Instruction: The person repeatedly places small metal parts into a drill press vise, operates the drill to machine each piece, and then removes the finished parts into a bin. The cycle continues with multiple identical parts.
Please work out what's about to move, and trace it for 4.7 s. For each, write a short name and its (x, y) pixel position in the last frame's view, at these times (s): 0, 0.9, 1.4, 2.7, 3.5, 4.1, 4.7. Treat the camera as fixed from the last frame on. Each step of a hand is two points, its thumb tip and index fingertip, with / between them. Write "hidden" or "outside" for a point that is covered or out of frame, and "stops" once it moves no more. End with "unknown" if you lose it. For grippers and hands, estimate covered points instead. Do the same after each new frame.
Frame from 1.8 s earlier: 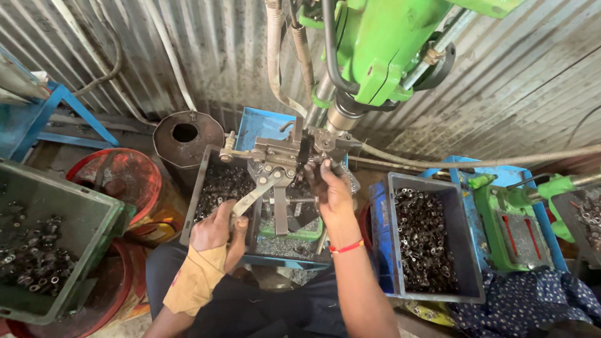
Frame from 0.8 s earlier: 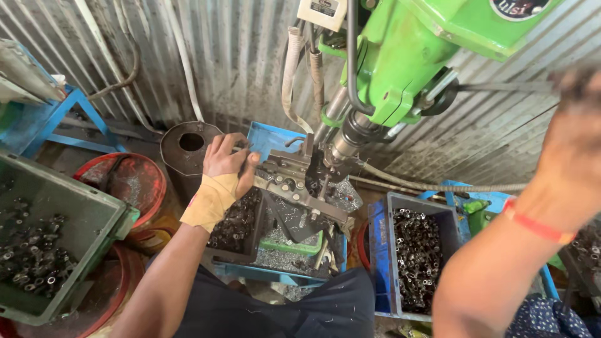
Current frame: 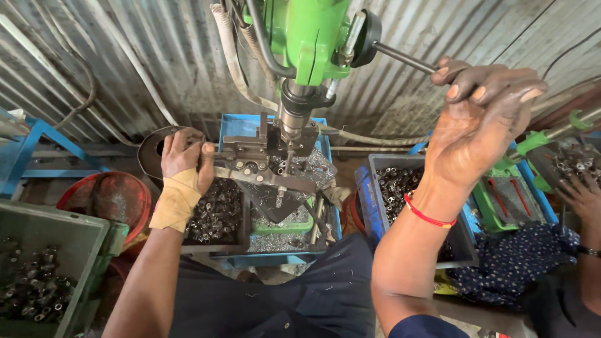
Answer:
steel toggle clamp lever: (224, 173) (221, 174) (229, 194) (229, 195) (224, 171) stops
drill press feed handle rod: (413, 62) (401, 89) hidden hidden hidden (430, 54) (418, 66)
left hand: (211, 145)/(207, 145) (210, 149)/(209, 145) (222, 219)/(213, 201) (223, 214)/(216, 203) (212, 146)/(209, 145) stops
right hand: (535, 98)/(484, 101) (484, 146)/(451, 135) (306, 147)/(296, 147) (299, 156)/(296, 153) outside (548, 98)/(517, 79) (546, 114)/(496, 120)

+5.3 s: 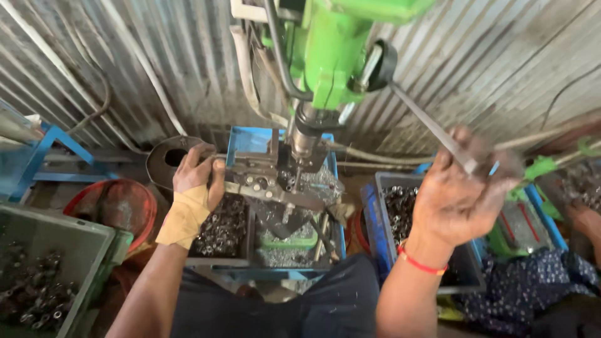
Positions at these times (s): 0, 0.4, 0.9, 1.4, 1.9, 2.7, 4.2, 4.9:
steel toggle clamp lever: (231, 188) (238, 208) (235, 212) (237, 211) (237, 211) (231, 202) (232, 187) (232, 188)
drill press feed handle rod: (430, 127) hidden hidden hidden hidden hidden (436, 93) (433, 101)
small dark metal ring part: hidden hidden hidden hidden (295, 176) (300, 164) hidden hidden
left hand: (220, 165)/(218, 157) (227, 233)/(221, 214) (231, 233)/(223, 219) (231, 231)/(223, 219) (231, 230)/(224, 221) (205, 195)/(200, 179) (222, 162)/(219, 161) (224, 163)/(221, 162)
right hand: (499, 181)/(470, 173) (321, 164)/(308, 164) (291, 240)/(293, 236) (293, 186)/(306, 181) (303, 182)/(303, 174) (305, 173)/(303, 168) (576, 127)/(518, 147) (556, 151)/(507, 162)

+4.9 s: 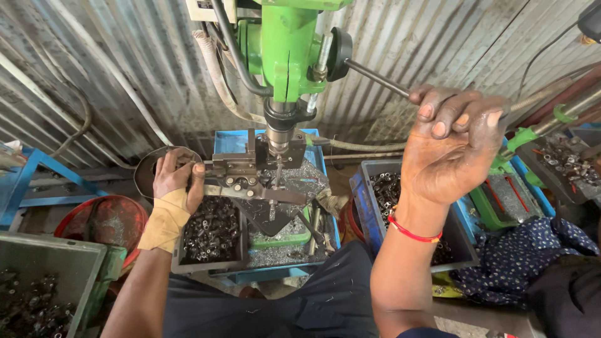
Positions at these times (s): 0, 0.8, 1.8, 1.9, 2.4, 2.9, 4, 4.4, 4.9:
steel toggle clamp lever: (214, 191) (217, 203) (220, 213) (220, 213) (220, 211) (210, 203) (219, 189) stops
drill press feed handle rod: (385, 82) hidden hidden hidden hidden hidden (394, 64) (385, 72) (383, 79)
left hand: (202, 166)/(200, 166) (196, 203)/(189, 179) (217, 234)/(209, 219) (217, 235)/(209, 220) (214, 232)/(207, 219) (189, 195)/(180, 179) (206, 165)/(199, 166) stops
right hand: (498, 116)/(459, 132) (372, 149)/(367, 148) (277, 199)/(284, 183) (285, 198)/(288, 183) (280, 176)/(285, 169) (298, 171)/(305, 158) (508, 88)/(470, 78) (511, 105)/(462, 105) (504, 114)/(447, 124)

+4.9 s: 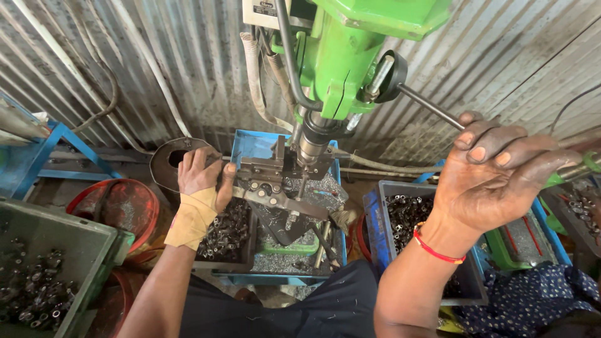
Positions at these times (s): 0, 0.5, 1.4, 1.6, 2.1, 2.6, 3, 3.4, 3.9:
steel toggle clamp lever: (239, 192) (240, 193) (239, 216) (239, 216) (239, 216) (240, 215) (235, 194) (239, 191) (239, 191)
drill press feed handle rod: (436, 110) (431, 114) hidden hidden hidden hidden hidden hidden (449, 93)
left hand: (234, 167)/(225, 165) (234, 167)/(224, 165) (236, 238)/(226, 216) (236, 237)/(227, 217) (235, 235)/(227, 219) (232, 233)/(225, 217) (216, 176)/(215, 160) (230, 164)/(224, 160) (231, 165)/(224, 161)
right hand: (567, 167)/(500, 167) (551, 178)/(485, 182) (313, 202)/(310, 201) (299, 241)/(295, 237) (297, 212)/(304, 201) (311, 175)/(310, 172) (325, 176)/(323, 174) (475, 4)/outside (600, 125)/(544, 126)

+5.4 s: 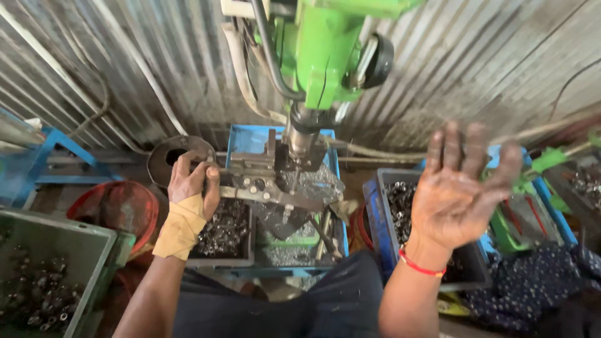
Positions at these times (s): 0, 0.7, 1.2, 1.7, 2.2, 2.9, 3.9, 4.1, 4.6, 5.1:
steel toggle clamp lever: (228, 192) (235, 216) (236, 214) (237, 213) (236, 213) (237, 214) (234, 186) (235, 187) (232, 187) (229, 188)
drill press feed handle rod: hidden hidden hidden hidden hidden hidden hidden (450, 49) (427, 80) (425, 90)
left hand: (215, 171)/(214, 163) (232, 241)/(223, 219) (233, 239)/(224, 217) (234, 237)/(224, 218) (233, 236)/(223, 217) (233, 236)/(224, 218) (224, 161)/(220, 160) (225, 162)/(220, 162) (222, 162)/(218, 158) (220, 161)/(215, 159)
right hand: (499, 184)/(480, 161) (314, 195)/(315, 193) (285, 188)/(293, 182) (308, 197)/(314, 186) (309, 178)/(311, 168) (311, 174)/(316, 167) outside outside/(534, 8) (588, 112)/(522, 114) (553, 129)/(491, 144)

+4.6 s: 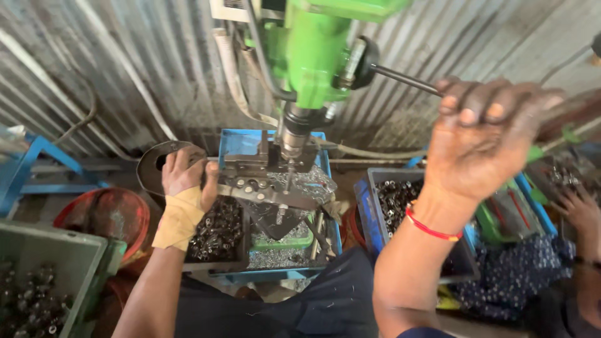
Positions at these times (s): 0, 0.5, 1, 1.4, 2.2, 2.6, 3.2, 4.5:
steel toggle clamp lever: (225, 190) (223, 191) (221, 191) (223, 192) (228, 214) stops
drill press feed handle rod: (411, 82) (410, 91) (408, 95) (398, 114) hidden hidden hidden hidden
small dark metal ring part: hidden hidden hidden hidden hidden hidden (294, 177) (288, 166)
left hand: (215, 165)/(211, 162) (212, 165)/(208, 163) (213, 165)/(208, 162) (212, 167)/(210, 164) (223, 236)/(216, 226) stops
right hand: (557, 108)/(499, 112) (527, 125)/(472, 140) (516, 135)/(467, 152) (491, 161)/(446, 177) (294, 219)/(293, 218) (272, 192)/(280, 183) (303, 183)/(301, 172) (296, 178)/(301, 171)

